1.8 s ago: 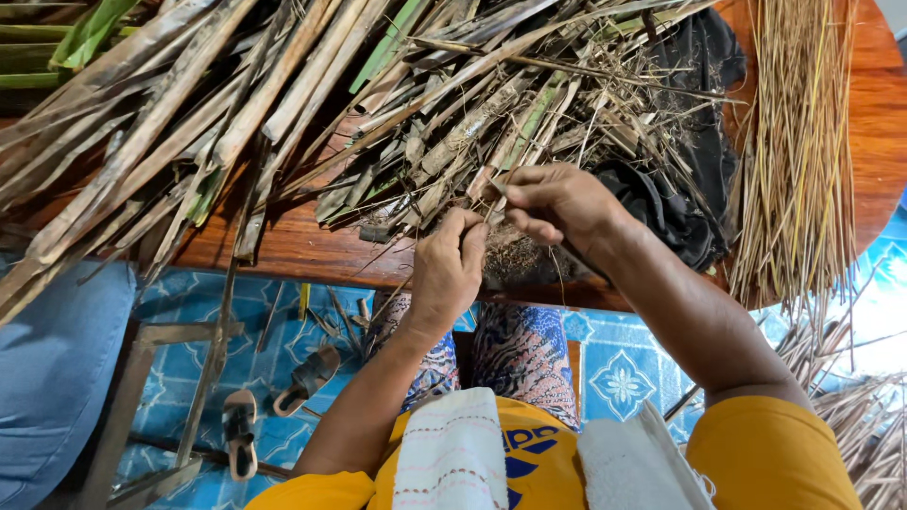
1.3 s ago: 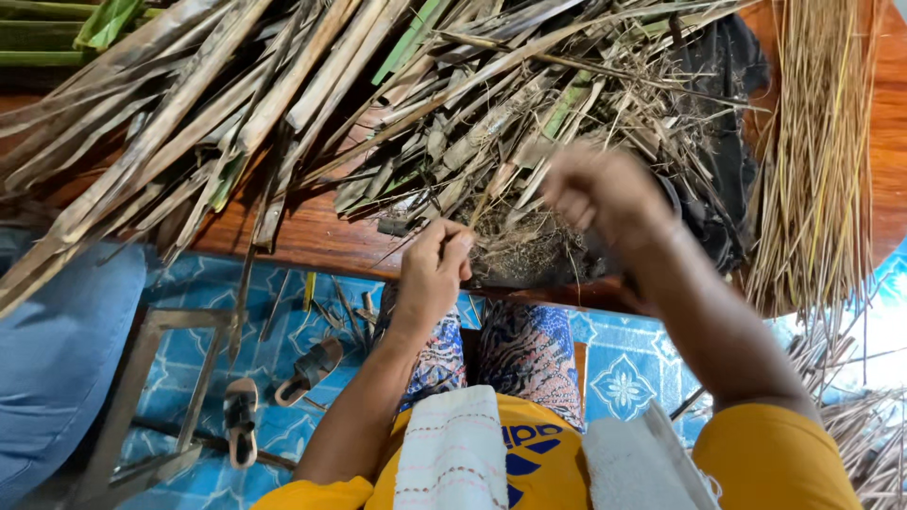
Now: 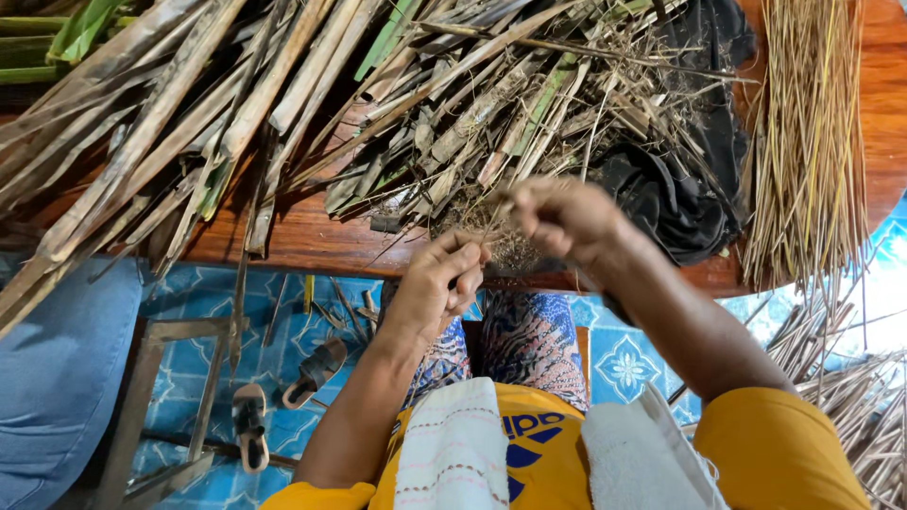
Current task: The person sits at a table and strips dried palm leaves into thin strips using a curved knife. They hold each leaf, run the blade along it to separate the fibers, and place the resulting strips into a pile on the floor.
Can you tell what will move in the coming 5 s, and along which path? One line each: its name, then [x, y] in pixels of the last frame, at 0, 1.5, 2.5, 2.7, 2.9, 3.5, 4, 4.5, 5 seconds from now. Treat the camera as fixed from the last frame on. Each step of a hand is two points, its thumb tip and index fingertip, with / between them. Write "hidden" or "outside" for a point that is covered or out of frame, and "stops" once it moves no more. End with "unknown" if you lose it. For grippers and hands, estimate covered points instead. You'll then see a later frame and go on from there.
curved knife with black handle: [570, 255] [543, 304] [537, 305] [560, 285] [614, 231] [548, 296] [575, 257] [544, 303] [604, 231]
thin palm leaf rib: [492, 234] [474, 241] [485, 247] [486, 258] [486, 265] [484, 267] [468, 256] [488, 245] [486, 258]
left hand: [477, 246]/[488, 249] [456, 262]/[470, 266] [470, 270]/[482, 274] [473, 275]/[486, 282] [466, 288]/[477, 296] [470, 280]/[483, 290] [452, 280]/[463, 290] [474, 261]/[486, 268] [468, 284]/[476, 296]
right hand: [516, 200]/[506, 202] [498, 256]/[477, 239] [489, 256]/[460, 252] [514, 225]/[493, 226] [591, 140]/[578, 131] [500, 255]/[482, 258] [538, 189]/[501, 175] [494, 249]/[490, 249] [574, 136]/[573, 137]

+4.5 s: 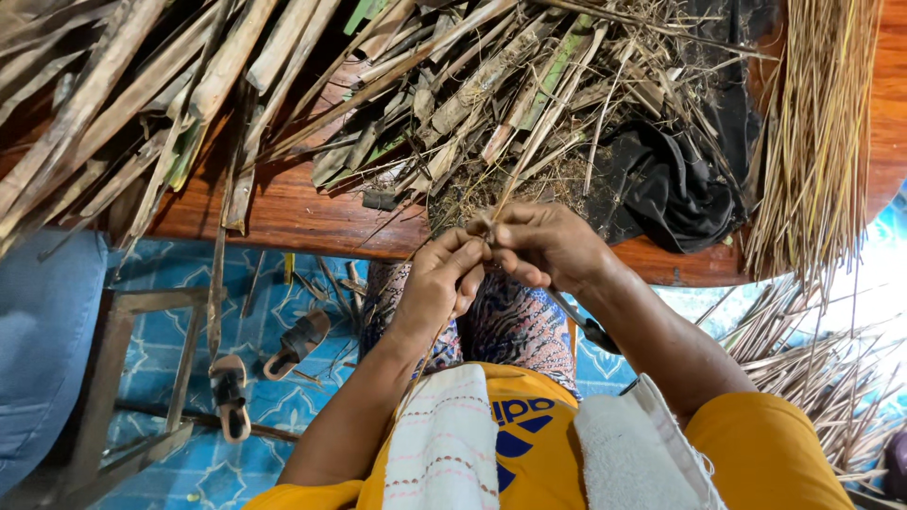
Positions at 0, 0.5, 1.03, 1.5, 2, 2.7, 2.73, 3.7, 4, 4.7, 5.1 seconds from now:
curved knife with black handle: [550, 290] [615, 216] [553, 268] [552, 274] [546, 299] [551, 267] [540, 277] [572, 229] [543, 261] [589, 221] [569, 251]
thin palm leaf rib: [492, 227] [490, 241] [485, 242] [477, 231] [486, 229] [465, 237] [466, 238] [471, 222] [467, 228] [463, 218] [476, 230]
left hand: [476, 243]/[488, 251] [470, 268]/[478, 282] [467, 255]/[479, 263] [463, 249]/[475, 257] [472, 256]/[479, 260] [451, 259]/[451, 260] [452, 259]/[452, 260] [432, 268]/[430, 275] [452, 253]/[461, 248] [433, 269]/[439, 267] [436, 280]/[439, 282]
right hand: [498, 231]/[494, 231] [591, 110]/[591, 111] [508, 215]/[507, 219] [501, 216]/[486, 214] [482, 244]/[466, 239] [499, 200]/[488, 207] [491, 212]/[477, 217] [547, 154]/[538, 148] [503, 192]/[495, 184] [553, 132]/[556, 149] [525, 171]/[526, 184]

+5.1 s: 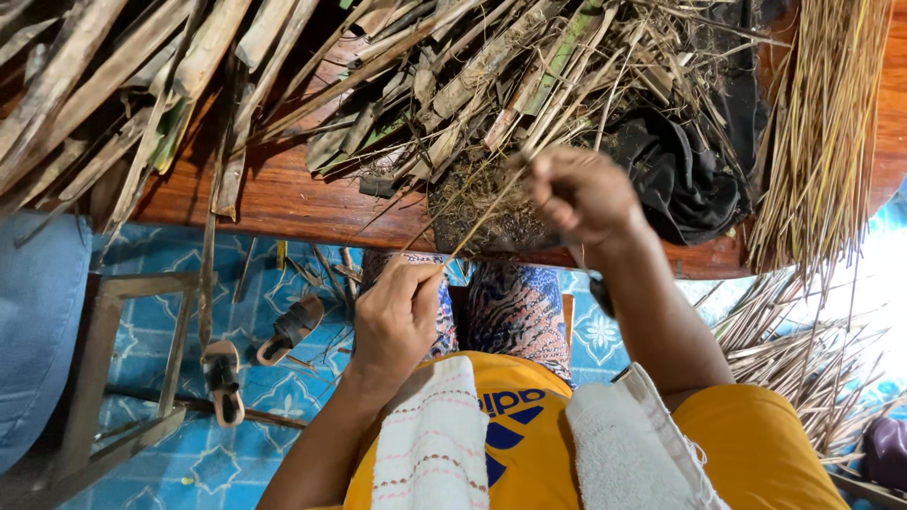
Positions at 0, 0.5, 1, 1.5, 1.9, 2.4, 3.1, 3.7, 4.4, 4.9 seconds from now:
curved knife with black handle: [572, 244] [537, 267] [536, 275] [618, 221] [594, 230] [585, 134] [586, 147] stops
thin palm leaf rib: [479, 222] [486, 210] [484, 214] [483, 228] [488, 233] [468, 178] [616, 237] outside [841, 153] hidden
left hand: [437, 274]/[440, 276] [461, 241]/[467, 254] [462, 245]/[476, 254] [459, 272]/[464, 287] [465, 275]/[468, 292] [441, 244]/[453, 224] [516, 285]/[529, 280] [445, 253]/[453, 250] [422, 234]/[425, 232] [478, 245]/[476, 243]
right hand: [531, 161]/[532, 175] [494, 220]/[495, 224] [493, 238]/[469, 222] [594, 121]/[578, 111] [562, 138]/[595, 147] [606, 36]/[598, 18] [700, 217]/[691, 205] outside [875, 285]/[874, 267] [805, 370]/[863, 333]

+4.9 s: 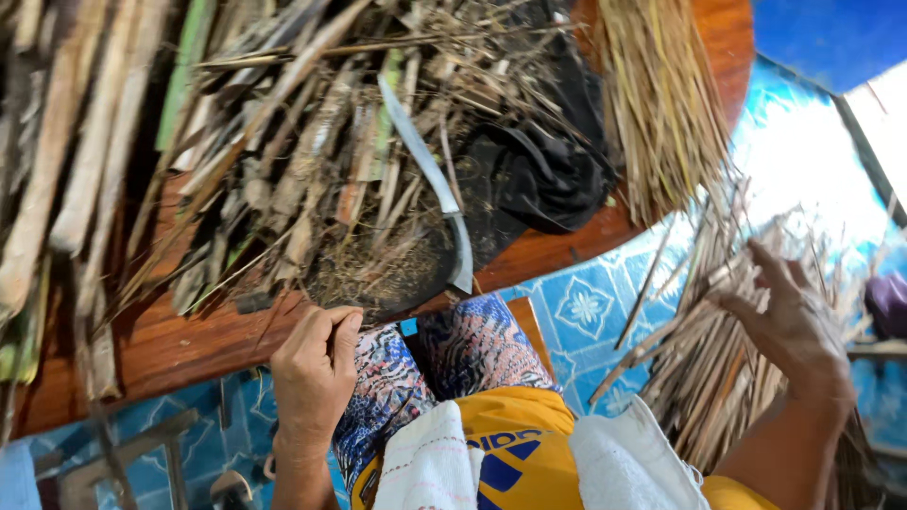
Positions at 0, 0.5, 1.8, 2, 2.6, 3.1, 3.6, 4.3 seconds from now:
bundle of thin yellow palm ribs: [660, 99] [660, 99] [660, 99] [660, 99] [660, 99] [660, 99] [625, 64] [646, 54]
left hand: [353, 320]/[355, 316] [393, 317]/[395, 312] [486, 309]/[483, 311] [483, 313]/[482, 313] [393, 314]/[395, 328] [276, 307]/[283, 311] [273, 297]/[283, 299] [276, 298]/[283, 299]
right hand: [717, 295]/[753, 238] [744, 323]/[785, 273] [744, 177]/[753, 139] [735, 182]/[754, 147] [524, 186]/[527, 175] [650, 12]/[707, 3] [621, 55]/[656, 17] [649, 22]/[652, 30]

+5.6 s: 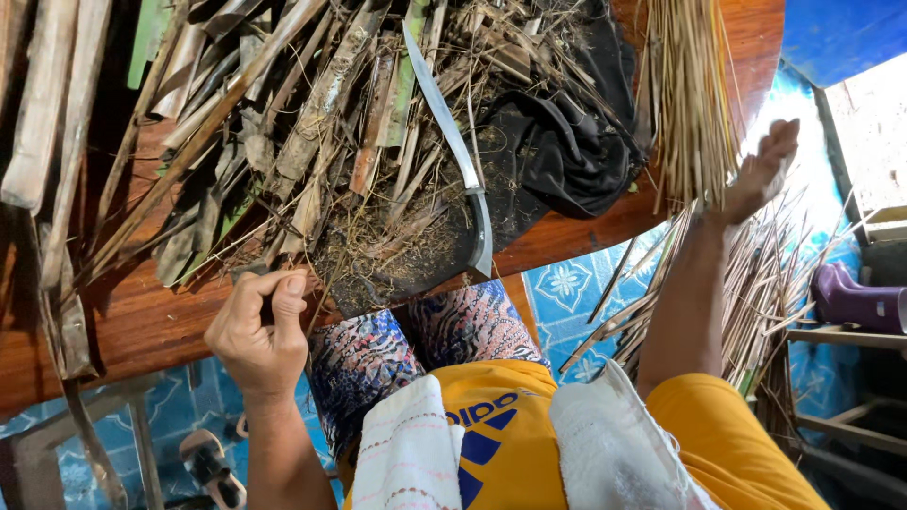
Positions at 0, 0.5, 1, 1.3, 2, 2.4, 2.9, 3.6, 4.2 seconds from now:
long bent dried palm leaf: hidden hidden hidden hidden [351, 2] [351, 2] [302, 6] outside [42, 140]
left hand: [292, 275]/[296, 281] [299, 275]/[303, 280] [290, 272]/[295, 275] [278, 289]/[285, 286] [113, 163]/[107, 150] [162, 108]/[149, 97] [180, 97]/[160, 99] outside outside
right hand: [775, 187]/[793, 127] [802, 126]/[800, 97] [801, 141]/[800, 135] [751, 144]/[740, 142] [408, 103]/[423, 70] [412, 91]/[432, 70] [412, 95]/[432, 73] [422, 80]/[427, 59] [439, 74]/[449, 46]

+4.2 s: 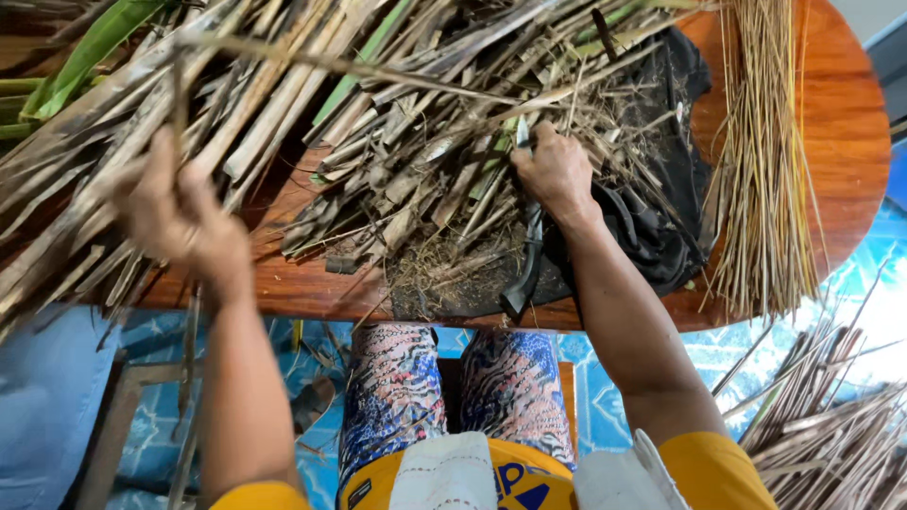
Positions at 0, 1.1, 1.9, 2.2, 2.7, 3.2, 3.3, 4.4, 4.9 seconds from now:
curved knife with black handle: [534, 213] [535, 220] [543, 207] [589, 193] [582, 197] [590, 203] [588, 205] [573, 190] [557, 193]
heap of palm leaf scraps: [461, 135] [451, 132] [478, 124] [478, 113] [494, 118] stops
left hand: [187, 157]/[169, 137] [425, 180]/[430, 154] [499, 163]/[441, 116] [502, 146]/[446, 104] [405, 87]/[395, 88] [364, 54]/[374, 50] [357, 34]/[369, 26] [407, 57]/[414, 50] [417, 37]/[413, 42]
right hand: [526, 150]/[539, 133] [504, 185]/[520, 132] [550, 147]/[542, 149] [554, 129]/[553, 122] [551, 120]/[542, 109] [521, 145]/[508, 104] [526, 149]/[510, 130] [559, 110]/[560, 120] [544, 117]/[535, 121]

